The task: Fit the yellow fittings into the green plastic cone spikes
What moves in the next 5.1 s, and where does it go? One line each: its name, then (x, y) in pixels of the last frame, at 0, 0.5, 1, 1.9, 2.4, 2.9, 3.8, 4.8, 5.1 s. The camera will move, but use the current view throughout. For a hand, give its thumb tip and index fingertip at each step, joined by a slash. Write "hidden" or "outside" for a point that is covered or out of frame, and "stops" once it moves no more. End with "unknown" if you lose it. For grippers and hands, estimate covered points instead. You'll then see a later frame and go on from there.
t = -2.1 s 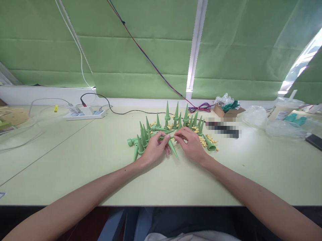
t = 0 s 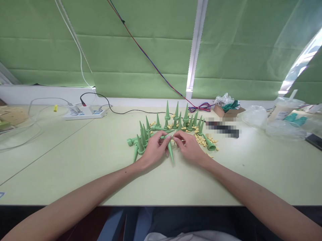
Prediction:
green plastic cone spike: (170, 147) (170, 148) (169, 145) (170, 148) (173, 138) (169, 138) (171, 139) (174, 136) (174, 135)
small yellow fitting: (173, 138) (174, 137) (172, 138) (174, 138) (178, 132) (174, 137) (176, 137) stops
left hand: (172, 136)/(170, 140) (173, 137)/(171, 140) (170, 134)/(169, 139) (172, 136)/(171, 138) (169, 134)/(168, 137) (164, 129)/(168, 149) (168, 133)/(170, 151) (173, 140)/(174, 135) (174, 141)/(174, 134)
right hand: (175, 138)/(173, 141) (175, 137)/(175, 142) (173, 137)/(174, 142) (174, 136)/(180, 148) (179, 129)/(182, 141) (175, 134)/(178, 143) (177, 133)/(181, 143) (178, 131)/(183, 143) (178, 130)/(183, 143)

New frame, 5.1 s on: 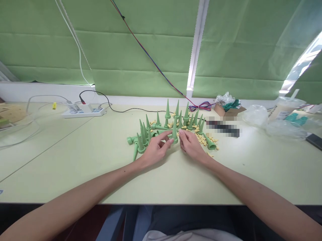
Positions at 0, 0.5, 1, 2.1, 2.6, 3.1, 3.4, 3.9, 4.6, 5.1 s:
green plastic cone spike: (175, 134) (174, 135) (173, 135) (174, 143) (175, 142) (174, 139) (174, 139) (173, 141) (173, 136) (174, 137)
left hand: (174, 139)/(175, 133) (173, 139)/(175, 133) (169, 132)/(169, 143) (174, 136)/(170, 146) (175, 139)/(170, 146) (176, 142)/(173, 143) (177, 143)/(176, 142) (174, 144)/(177, 139) (169, 133)/(171, 145) (174, 137)/(171, 146)
right hand: (179, 129)/(184, 142) (178, 129)/(183, 144) (179, 130)/(181, 142) (177, 131)/(181, 144) (177, 131)/(182, 144) (177, 131)/(182, 147) (177, 131)/(184, 148) (178, 134)/(184, 150) (179, 130)/(180, 143) (178, 131)/(182, 142)

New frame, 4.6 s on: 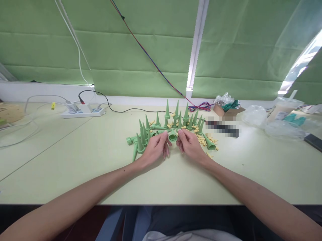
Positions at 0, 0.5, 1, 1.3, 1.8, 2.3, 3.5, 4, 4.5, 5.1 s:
left hand: (169, 133)/(170, 145) (173, 137)/(171, 146) (176, 142)/(172, 146) (175, 143)/(175, 142) (174, 141)/(174, 135) (172, 135)/(173, 148) (176, 143)/(176, 134) (173, 142)/(177, 135) (171, 137)/(171, 135) (171, 133)/(171, 151)

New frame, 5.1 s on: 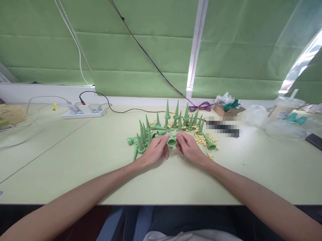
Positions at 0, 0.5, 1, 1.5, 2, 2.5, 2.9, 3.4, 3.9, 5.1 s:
left hand: (171, 133)/(171, 151) (171, 136)/(170, 147) (174, 139)/(169, 146) (175, 140)/(168, 146) (174, 141)/(171, 145) (175, 143)/(171, 146) (175, 146)/(173, 150) (174, 146)/(177, 144) (172, 141)/(174, 133) (174, 138)/(171, 144)
right hand: (176, 133)/(179, 146) (176, 133)/(181, 144) (176, 133)/(182, 144) (176, 133)/(181, 143) (176, 133)/(182, 145) (175, 133)/(184, 149) (176, 137)/(184, 152) (174, 134)/(182, 148) (178, 128)/(181, 142) (178, 130)/(180, 142)

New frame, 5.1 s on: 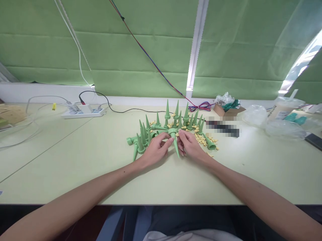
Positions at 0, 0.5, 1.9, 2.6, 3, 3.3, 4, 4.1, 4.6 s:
right hand: (178, 130)/(180, 142) (178, 130)/(180, 142) (177, 131)/(184, 148) (177, 132)/(184, 150) (177, 131)/(183, 149) (179, 129)/(181, 143) stops

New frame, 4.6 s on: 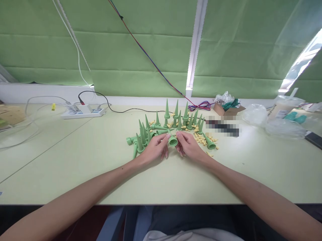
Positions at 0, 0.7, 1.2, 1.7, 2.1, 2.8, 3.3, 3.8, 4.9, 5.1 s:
left hand: (173, 135)/(173, 144) (173, 139)/(169, 144) (174, 142)/(168, 144) (173, 145)/(177, 143) (173, 139)/(170, 139) (173, 137)/(169, 146) (174, 138)/(168, 145) (174, 139)/(168, 144) (174, 143)/(175, 139) (173, 143)/(175, 139)
right hand: (176, 132)/(178, 144) (175, 133)/(179, 145) (174, 134)/(180, 147) (175, 135)/(182, 152) (179, 130)/(181, 145) (177, 131)/(180, 144) (177, 132)/(180, 143) (177, 132)/(180, 143) (176, 132)/(183, 152) (176, 132)/(183, 152)

